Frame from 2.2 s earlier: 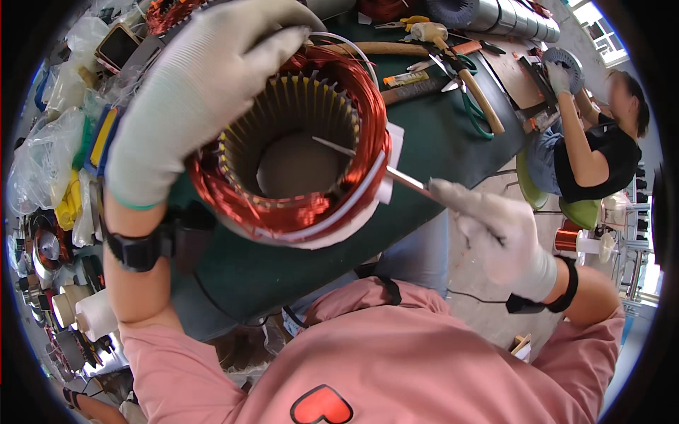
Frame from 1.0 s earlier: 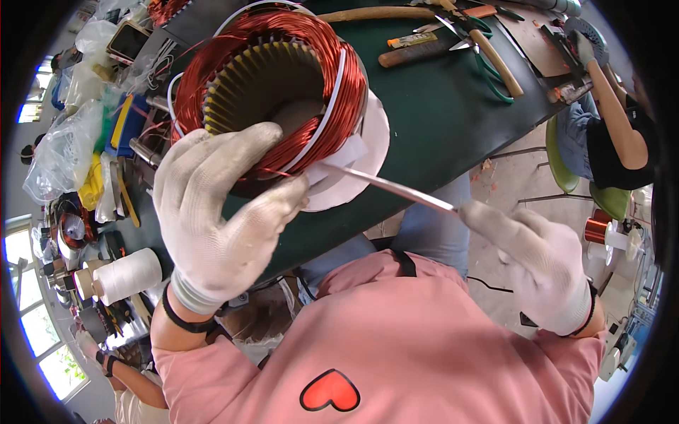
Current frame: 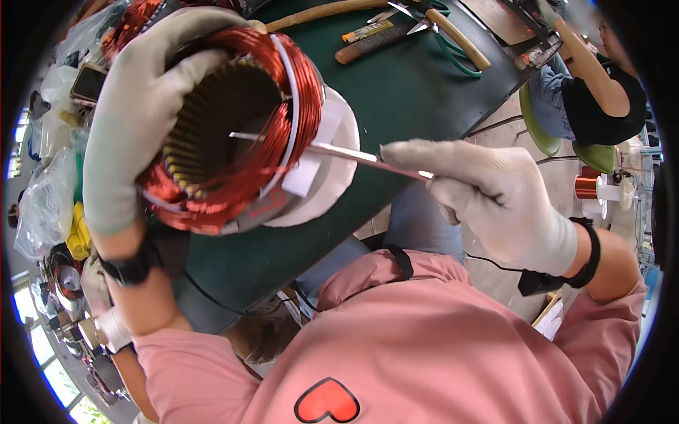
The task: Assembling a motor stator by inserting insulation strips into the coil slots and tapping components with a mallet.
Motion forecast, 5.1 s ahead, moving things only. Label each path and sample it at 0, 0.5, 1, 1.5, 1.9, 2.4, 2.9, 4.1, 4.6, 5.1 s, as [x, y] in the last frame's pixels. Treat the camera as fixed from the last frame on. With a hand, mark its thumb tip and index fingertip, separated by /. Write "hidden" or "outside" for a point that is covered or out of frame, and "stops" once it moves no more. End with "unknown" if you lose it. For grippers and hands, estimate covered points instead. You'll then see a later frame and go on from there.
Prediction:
motor stator with copper windings: [236, 129] [262, 131] [241, 141] [234, 129] [233, 123] [230, 126] [242, 131] [238, 126] [238, 126] [247, 113]
long thin metal rod tool: [355, 157] [362, 130] [406, 198] [398, 179] [397, 158] [389, 147] [408, 139] [459, 165] [399, 215] [412, 163]
white insulation strip: [313, 154] [299, 103] [258, 189] [321, 133] [345, 110] [357, 98] [380, 97] hidden [292, 195] [359, 136]
left hand: [222, 51]/[239, 25] [254, 167]/[265, 135] [235, 230]/[224, 213] [301, 178]/[311, 167] [317, 169]/[329, 163] [324, 157]/[322, 161] [231, 66]/[248, 26] [413, 277]/[422, 255] [241, 222]/[244, 221] [300, 199]/[314, 178]
right hand: [434, 179]/[388, 145] [441, 148]/[397, 122] [498, 233]/[478, 205] [514, 230]/[481, 173] [491, 197]/[454, 155] [495, 196]/[441, 149] [465, 161]/[423, 130] [499, 208]/[481, 178] [458, 237]/[428, 213] [512, 220]/[471, 175]

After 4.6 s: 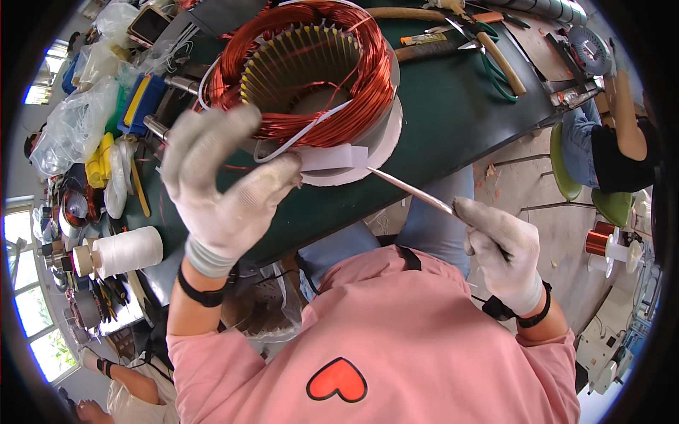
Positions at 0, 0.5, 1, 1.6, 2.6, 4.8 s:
motor stator with copper windings: [303, 79] [315, 72] [316, 74] [337, 98] [314, 69] [307, 58]
long thin metal rod tool: [424, 197] [445, 150] [426, 113] [438, 119] [449, 115] [461, 108]
white insulation strip: [331, 158] [403, 121] [425, 92] [428, 114] [402, 76] [394, 53]
left hand: [281, 167]/[290, 158] [342, 157]/[364, 135] [390, 119]/[401, 101] [318, 30]/[329, 7] [383, 108]/[401, 102] [389, 92]/[393, 71]
right hand: [473, 230]/[451, 198] [525, 218]/[494, 167] [481, 151]/[447, 107] [460, 140]/[432, 101] [490, 145]/[469, 111] [521, 163]/[501, 119]

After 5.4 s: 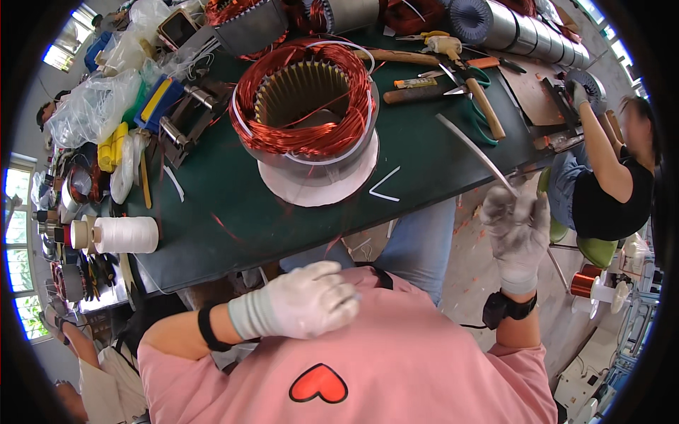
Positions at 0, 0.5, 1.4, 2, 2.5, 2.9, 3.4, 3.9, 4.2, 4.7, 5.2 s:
motor stator with copper windings: [306, 109] [306, 109] [321, 112] [319, 114] [316, 113] [314, 109] [314, 111] [296, 103] [302, 109] stops
long thin metal rod tool: [504, 182] [469, 224] [456, 218] [453, 208] [447, 195] [482, 133] [474, 259] [449, 226] [444, 202] [441, 193] [425, 187]
white insulation strip: [307, 114] [203, 152] hidden hidden hidden hidden [279, 83] [315, 101] [333, 125] hidden hidden
left hand: [334, 309]/[340, 300] [137, 123]/[147, 120] [313, 135]/[319, 134] [326, 135]/[321, 134] [326, 131]/[326, 131] [323, 117]/[323, 119] [261, 86]/[272, 86] [296, 101]/[305, 100] [302, 115]/[315, 115] [315, 135]/[311, 131] [306, 136]/[310, 135]
right hand: [542, 201]/[516, 213] [498, 235]/[465, 232] [500, 227]/[473, 240] [491, 217]/[462, 229] [471, 208]/[440, 214] [485, 125]/[466, 153] [461, 252]/[434, 256] [471, 238]/[444, 238] [469, 216]/[444, 213] [475, 191]/[456, 211] [449, 207]/[420, 218]

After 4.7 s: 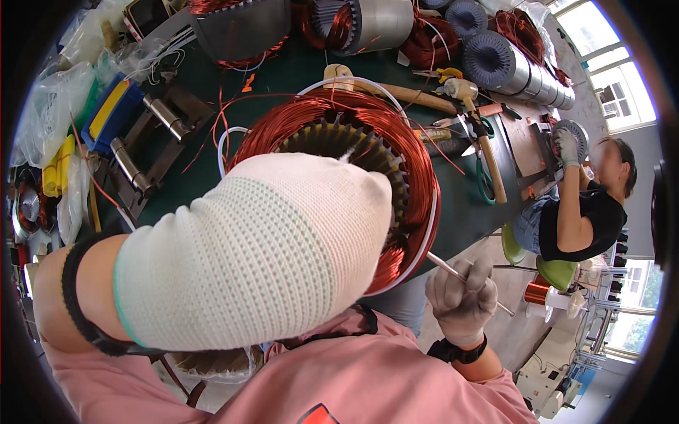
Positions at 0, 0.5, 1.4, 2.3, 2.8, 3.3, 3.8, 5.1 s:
motor stator with copper windings: [334, 185] [334, 184] [339, 187] [362, 218] [362, 218] [349, 194] [345, 188] [313, 178]
long thin metal rod tool: [458, 276] [466, 292] [558, 324] [501, 343] [507, 299] [479, 261] [484, 270] [483, 216]
white insulation strip: hidden hidden hidden [386, 215] [395, 177] hidden hidden hidden
left hand: [357, 232]/[345, 219] [343, 231]/[338, 219] [359, 215]/[359, 200] [374, 224]/[368, 207] [376, 187]/[368, 168] [371, 222]/[358, 207] [370, 218]/[354, 204] [98, 199]/[81, 163]
right hand: [492, 280]/[469, 293] [487, 319]/[453, 318] [538, 286]/[508, 291] [499, 325]/[467, 317] [523, 284]/[494, 277] [514, 265]/[491, 270] [504, 266]/[483, 271] [442, 165]/[425, 156]

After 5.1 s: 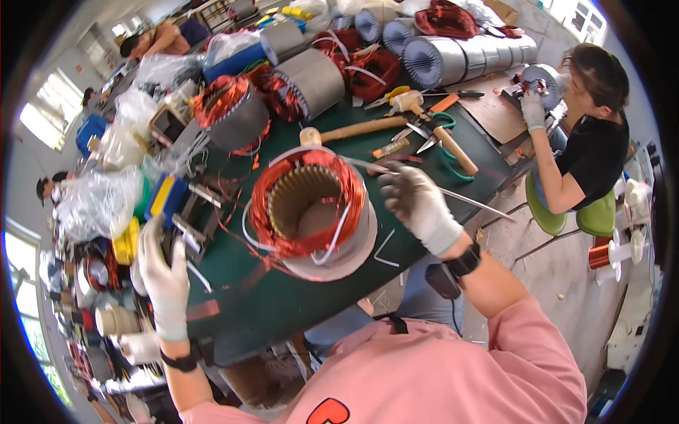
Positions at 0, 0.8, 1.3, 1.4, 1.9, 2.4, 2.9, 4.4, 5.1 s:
long thin metal rod tool: [435, 189] [384, 165] stops
mallet with black-taped handle: [440, 134] [437, 124] [456, 120] [456, 120] [456, 120] [432, 116] [420, 201] [372, 212] [385, 232]
black-wrapped flat wooden wedge tool: [393, 162] [393, 162] [386, 152] [384, 148] [365, 58] [286, 88] [328, 107] [290, 71] [329, 96]
left hand: [172, 242]/[158, 222] [312, 249]/[309, 229] [405, 288]/[400, 264] [370, 220]/[372, 207] [363, 122]/[396, 102] [284, 27]/[347, 39] [358, 147]/[386, 111] [324, 74]/[317, 75] [348, 93]/[357, 88]
right hand: [401, 167]/[387, 167] [447, 167]/[435, 150] [412, 152]/[403, 139] [405, 150]/[399, 135] [392, 108]/[379, 53] [437, 126]/[440, 110] [431, 221]/[413, 226] [391, 236]/[376, 244] [390, 252]/[379, 273]

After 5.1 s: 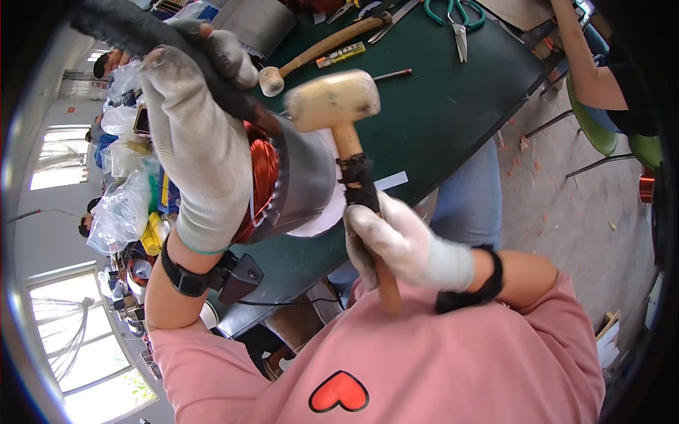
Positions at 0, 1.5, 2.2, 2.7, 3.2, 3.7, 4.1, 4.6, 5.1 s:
mallet with black-taped handle: [355, 175] [382, 181] [384, 160] [369, 126] [369, 188] [473, 127] [364, 155] [381, 121] [404, 95]
black-wrapped flat wooden wedge tool: [180, 58] [161, 107] [185, 74] [144, 79] [141, 71] [151, 93] [157, 93] [157, 88] [142, 84]
left hand: [148, 65]/[203, 28] [107, 181]/[204, 65] [77, 73]/[202, 5] [139, 179]/[233, 52] [141, 141]/[227, 47] [139, 170]/[210, 50] [109, 148]/[179, 53] [125, 107]/[174, 49] [134, 91]/[163, 55]
right hand: [352, 207]/[353, 231] [367, 206]/[355, 226] [359, 189]/[349, 177] [341, 159]/[335, 144] [344, 301]/[334, 291] [432, 147]/[407, 155] [394, 165]/[380, 187] [373, 152]/[364, 173] [376, 121]/[369, 153]

